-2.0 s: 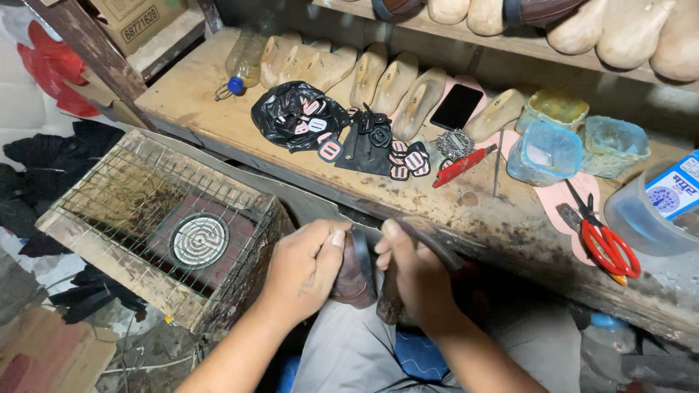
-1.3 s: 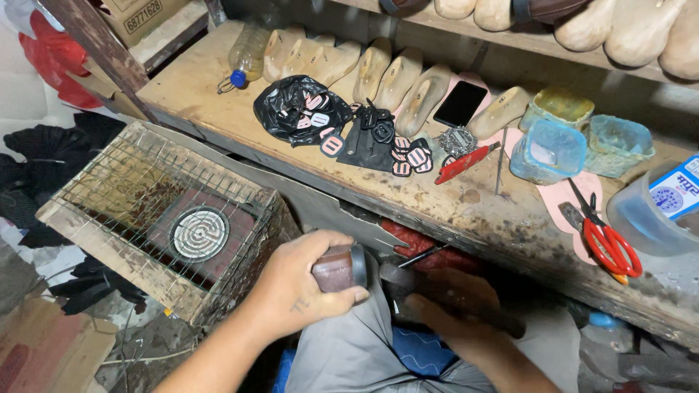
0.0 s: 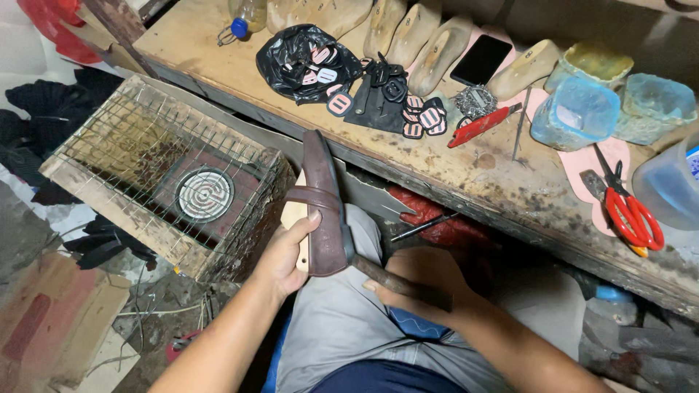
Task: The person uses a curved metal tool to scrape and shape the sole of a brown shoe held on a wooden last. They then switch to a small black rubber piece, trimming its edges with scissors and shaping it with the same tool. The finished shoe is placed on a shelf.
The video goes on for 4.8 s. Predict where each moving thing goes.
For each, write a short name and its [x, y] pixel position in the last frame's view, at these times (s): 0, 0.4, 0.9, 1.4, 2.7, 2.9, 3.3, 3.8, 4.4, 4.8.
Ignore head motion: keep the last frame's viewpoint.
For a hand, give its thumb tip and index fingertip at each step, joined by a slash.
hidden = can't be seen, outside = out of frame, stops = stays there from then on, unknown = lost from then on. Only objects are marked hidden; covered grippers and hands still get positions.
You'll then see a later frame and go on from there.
brown shoe on wooden last: [323, 207] [334, 206] [330, 197] [336, 196] [311, 234] [314, 237] [312, 236] [320, 243] [325, 236] [326, 239]
curved metal hammer with wooden handle: [402, 284] [395, 302] [386, 274] [396, 249] [387, 290] [394, 296] [395, 296] [407, 298] [400, 292] [410, 308]
left hand: [316, 217]/[325, 205] [333, 218]/[338, 206] [329, 219]/[331, 197] [333, 219]/[335, 196] [292, 178]/[272, 169] [292, 180]/[275, 174] [288, 180]/[271, 174] [292, 179]/[294, 187] [307, 174]/[311, 182] [304, 178]/[309, 183]
right hand: [367, 292]/[396, 289] [378, 287]/[398, 290] [355, 271]/[372, 275] [366, 261]/[383, 265] [360, 281]/[381, 284] [368, 288]/[387, 291] [367, 285]/[385, 288] [378, 284]/[395, 288] [375, 282]/[390, 283] [389, 298]/[406, 297]

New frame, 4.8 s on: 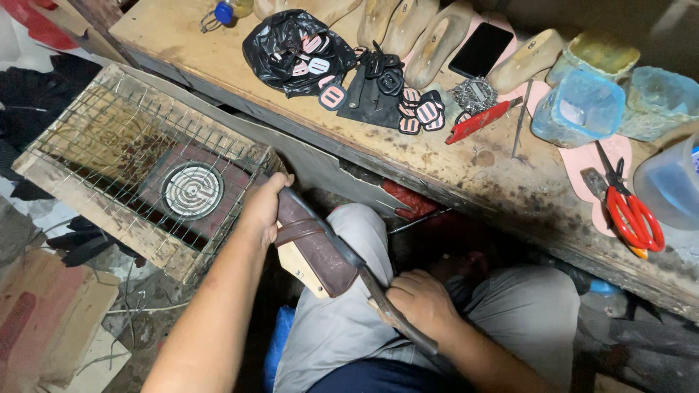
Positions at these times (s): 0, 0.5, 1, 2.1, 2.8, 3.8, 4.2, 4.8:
brown shoe on wooden last: [310, 241] [313, 248] [296, 245] [314, 244] [320, 247] [319, 246] [320, 248] [304, 228]
curved metal hammer with wooden handle: [395, 313] [380, 269] [396, 313] [390, 310] [391, 313] [378, 263] [396, 272] [402, 276]
left hand: [287, 178]/[292, 183] [283, 182]/[280, 185] [264, 197]/[258, 187] [301, 187]/[274, 174] [309, 189]/[279, 175] [302, 188]/[274, 180] [303, 188]/[274, 180] [261, 191]/[267, 171]
right hand: [374, 303]/[391, 302] [354, 263]/[363, 263] [367, 313]/[378, 298] [359, 295]/[381, 299] [364, 297]/[387, 298] [356, 260]/[369, 258] [372, 274]/[379, 263] [383, 285]/[380, 264]

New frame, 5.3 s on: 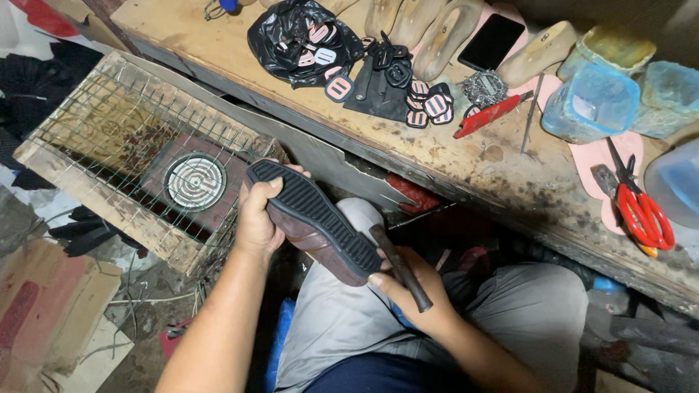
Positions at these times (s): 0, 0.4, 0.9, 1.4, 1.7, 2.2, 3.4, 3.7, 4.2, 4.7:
brown shoe on wooden last: [315, 224] [321, 228] [328, 250] [329, 253] [333, 253] [345, 259] [348, 261] stops
curved metal hammer with wooden handle: [402, 270] [395, 257] [399, 282] [399, 288] [400, 299] [415, 290] [414, 305] [403, 284] [395, 263] [396, 276]
left hand: [277, 182]/[277, 162] [284, 172]/[277, 164] [314, 185]/[312, 183] [321, 187]/[315, 184] [326, 187]/[312, 180] [342, 193]/[335, 183] [352, 195]/[335, 179] [360, 194]/[340, 178] [335, 173]/[339, 178] [334, 172]/[338, 177]
right hand: [376, 277]/[380, 250] [377, 269]/[381, 248] [372, 283]/[382, 281] [369, 288]/[383, 289] [370, 295]/[390, 296] [384, 290]/[398, 292] [383, 301]/[398, 302] [373, 277]/[387, 278] [366, 252]/[381, 258] [366, 262]/[383, 266]

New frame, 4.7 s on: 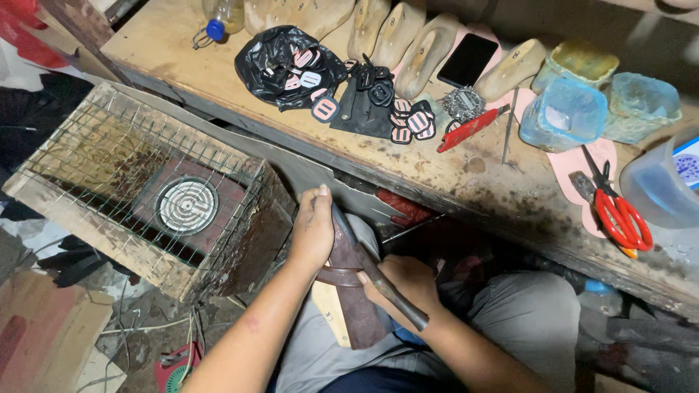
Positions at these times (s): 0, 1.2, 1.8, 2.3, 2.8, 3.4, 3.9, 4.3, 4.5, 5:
brown shoe on wooden last: [347, 278] [362, 303] [386, 313] [332, 265] [335, 285] [341, 286] [351, 292] [363, 300] [355, 293] [366, 264]
curved metal hammer with wooden handle: [391, 290] [393, 244] [410, 213] [451, 245] [418, 271] [384, 244] [414, 261] [411, 262] [410, 263] [524, 248]
left hand: [325, 190]/[329, 195] [335, 230]/[347, 223] [395, 269]/[377, 237] [288, 212]/[285, 206] [300, 213]/[299, 211] [316, 213]/[314, 209] [329, 216]/[326, 212] [356, 227]/[348, 224] [338, 204]/[339, 206] [402, 287]/[371, 232]
right hand: [361, 278]/[377, 281] [378, 227]/[372, 227] [389, 218]/[398, 203] [436, 264]/[431, 245] [395, 281]/[389, 274] [371, 291]/[378, 276] [389, 281]/[398, 285] [374, 298]/[396, 285] [390, 282]/[399, 281] [479, 258]/[466, 262]

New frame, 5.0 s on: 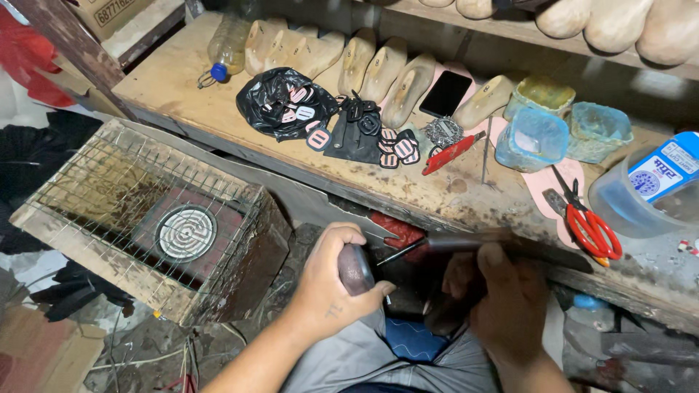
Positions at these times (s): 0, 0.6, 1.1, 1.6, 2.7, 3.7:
brown shoe on wooden last: [356, 271] [332, 268] [308, 268] [299, 269] [420, 284] [322, 242]
curved metal hammer with wooden handle: [491, 251] [455, 258] [408, 299] [454, 198] hidden [474, 199]
left hand: [389, 290]/[359, 242] [335, 285]/[322, 233] [274, 232]/[297, 219] [248, 207]/[269, 214] [407, 304]/[426, 258] [361, 233]/[341, 183]
right hand: [454, 261]/[445, 266] [425, 281]/[425, 275] [398, 293]/[391, 259] [455, 211]/[462, 189] [501, 337]/[516, 328] [489, 230]/[497, 203]

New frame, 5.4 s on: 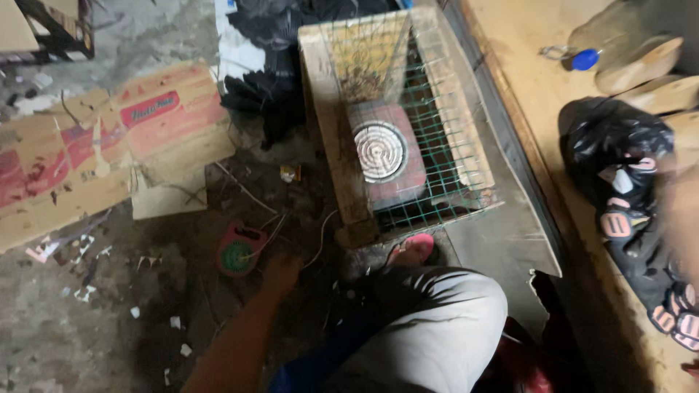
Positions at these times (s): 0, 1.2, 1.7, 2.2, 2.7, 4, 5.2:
pink and green extension cord reel: [240, 251] [240, 251] [241, 242] [327, 300] [312, 276] [305, 320] [288, 262]
white power cord with plug: [321, 240] [321, 240] [321, 240] [296, 255] [262, 259] [295, 269] [332, 261]
left hand: [300, 250]/[295, 266] [249, 241]/[247, 253] [246, 240]/[243, 254] [320, 282]/[311, 291] [283, 268]/[287, 286] [283, 330]/[288, 292] [299, 269]/[299, 251]
right hand: [625, 170]/[661, 151] [421, 278]/[424, 266] [426, 287]/[431, 275] [405, 299]/[408, 284] [318, 288]/[328, 279] [310, 334]/[323, 316] outside

